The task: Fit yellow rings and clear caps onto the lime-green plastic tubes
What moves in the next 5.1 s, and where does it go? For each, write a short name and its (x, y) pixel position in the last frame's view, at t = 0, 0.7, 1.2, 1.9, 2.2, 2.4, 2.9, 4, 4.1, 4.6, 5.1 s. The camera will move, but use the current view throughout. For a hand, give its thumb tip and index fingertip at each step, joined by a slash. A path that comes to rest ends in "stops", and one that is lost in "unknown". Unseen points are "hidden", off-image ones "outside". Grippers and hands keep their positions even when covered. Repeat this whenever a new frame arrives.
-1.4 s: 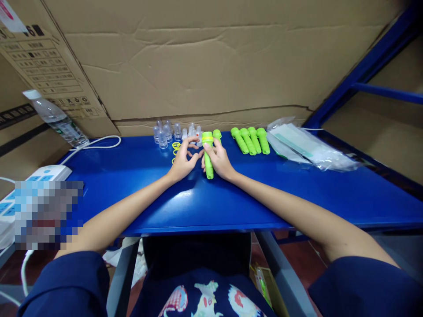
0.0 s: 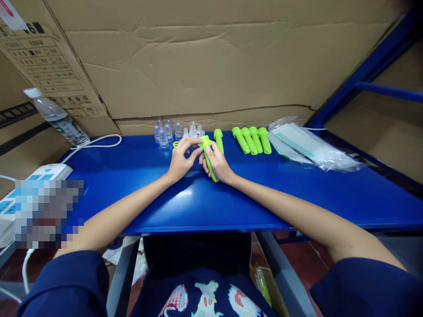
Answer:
left hand: (202, 148)/(203, 144) (204, 150)/(202, 143) (204, 152)/(203, 143) (199, 154)/(203, 143) stops
right hand: (204, 146)/(200, 143) (204, 145)/(207, 137) (205, 145)/(205, 140) (204, 146)/(208, 143) stops

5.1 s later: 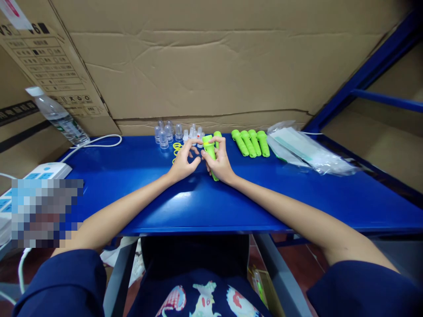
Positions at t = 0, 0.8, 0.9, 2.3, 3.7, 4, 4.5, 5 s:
lime-green plastic tube: (211, 158) (212, 159) (211, 159) (213, 160) hidden (234, 139) (228, 142) (228, 141)
yellow ring: (209, 144) (208, 145) (208, 145) (209, 146) hidden (235, 128) (223, 137) (224, 136)
left hand: (198, 157)/(202, 145) (200, 159)/(203, 148) (199, 159)/(202, 148) (198, 158)/(205, 148) (173, 145)/(178, 137) (175, 151)/(181, 145) (174, 147)/(179, 144) (176, 147)/(180, 143)
right hand: (199, 151)/(209, 144) (200, 151)/(211, 146) (199, 152)/(211, 146) (210, 139)/(208, 159) unknown

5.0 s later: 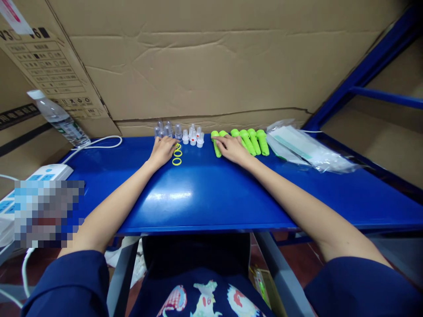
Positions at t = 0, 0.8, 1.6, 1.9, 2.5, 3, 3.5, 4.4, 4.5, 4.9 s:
lime-green plastic tube: (239, 140) (239, 140) (239, 140) (240, 141) (238, 141) (238, 133) (209, 152) (203, 160) stops
yellow ring: (177, 146) (177, 142) (177, 142) (178, 144) (178, 145) (179, 146) (182, 143) (187, 139) (186, 140) (188, 142)
left hand: (176, 147)/(179, 144) (178, 145)/(179, 138) (173, 145)/(181, 135) (176, 147)/(181, 147) (175, 146)/(184, 146) (179, 144)/(181, 142) (182, 142)/(185, 142) (189, 140)/(192, 138) (188, 141)/(191, 139) (189, 145)/(196, 141)
right hand: (217, 141)/(213, 139) (227, 141)/(230, 139) (239, 136)/(240, 134) (237, 139)/(240, 136) (233, 142)/(237, 135) (233, 133)/(239, 123) (204, 153)/(203, 137) (198, 160)/(196, 148) stops

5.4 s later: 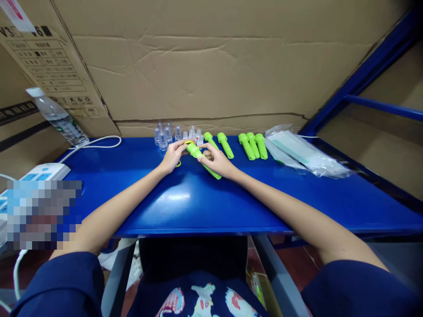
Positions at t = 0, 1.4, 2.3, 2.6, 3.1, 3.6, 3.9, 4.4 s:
yellow ring: (189, 143) (197, 146) (199, 146) stops
left hand: (189, 145)/(196, 143) (200, 149)/(191, 150) (201, 149)/(195, 148) (201, 148)/(196, 148) (202, 149)/(198, 148) (202, 148)/(197, 148) (201, 147)/(197, 149) (201, 148)/(199, 151)
right hand: (196, 158)/(196, 150) (195, 159)/(194, 143) (196, 154)/(200, 147) (196, 154)/(201, 146) (196, 155)/(202, 145) (195, 155)/(204, 148) stops

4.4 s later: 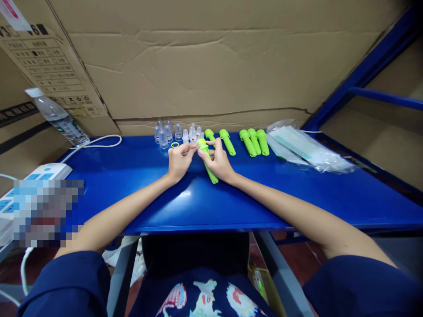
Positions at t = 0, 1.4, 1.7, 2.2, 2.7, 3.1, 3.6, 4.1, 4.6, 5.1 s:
left hand: (201, 146)/(199, 149) (205, 151)/(202, 145) (204, 151)/(199, 141) (196, 145)/(195, 146) (194, 147)/(192, 148) (196, 148)/(192, 149) (194, 151)/(192, 155) (194, 153)/(191, 157) (196, 148)/(195, 149) (197, 147)/(197, 145)
right hand: (196, 152)/(206, 146) (199, 148)/(206, 144) (200, 147)/(209, 137) (197, 151)/(204, 143) (197, 154)/(201, 144) (197, 154)/(200, 145) (197, 157)/(198, 147) (197, 157)/(199, 146) (198, 151)/(203, 141) (197, 153)/(202, 144)

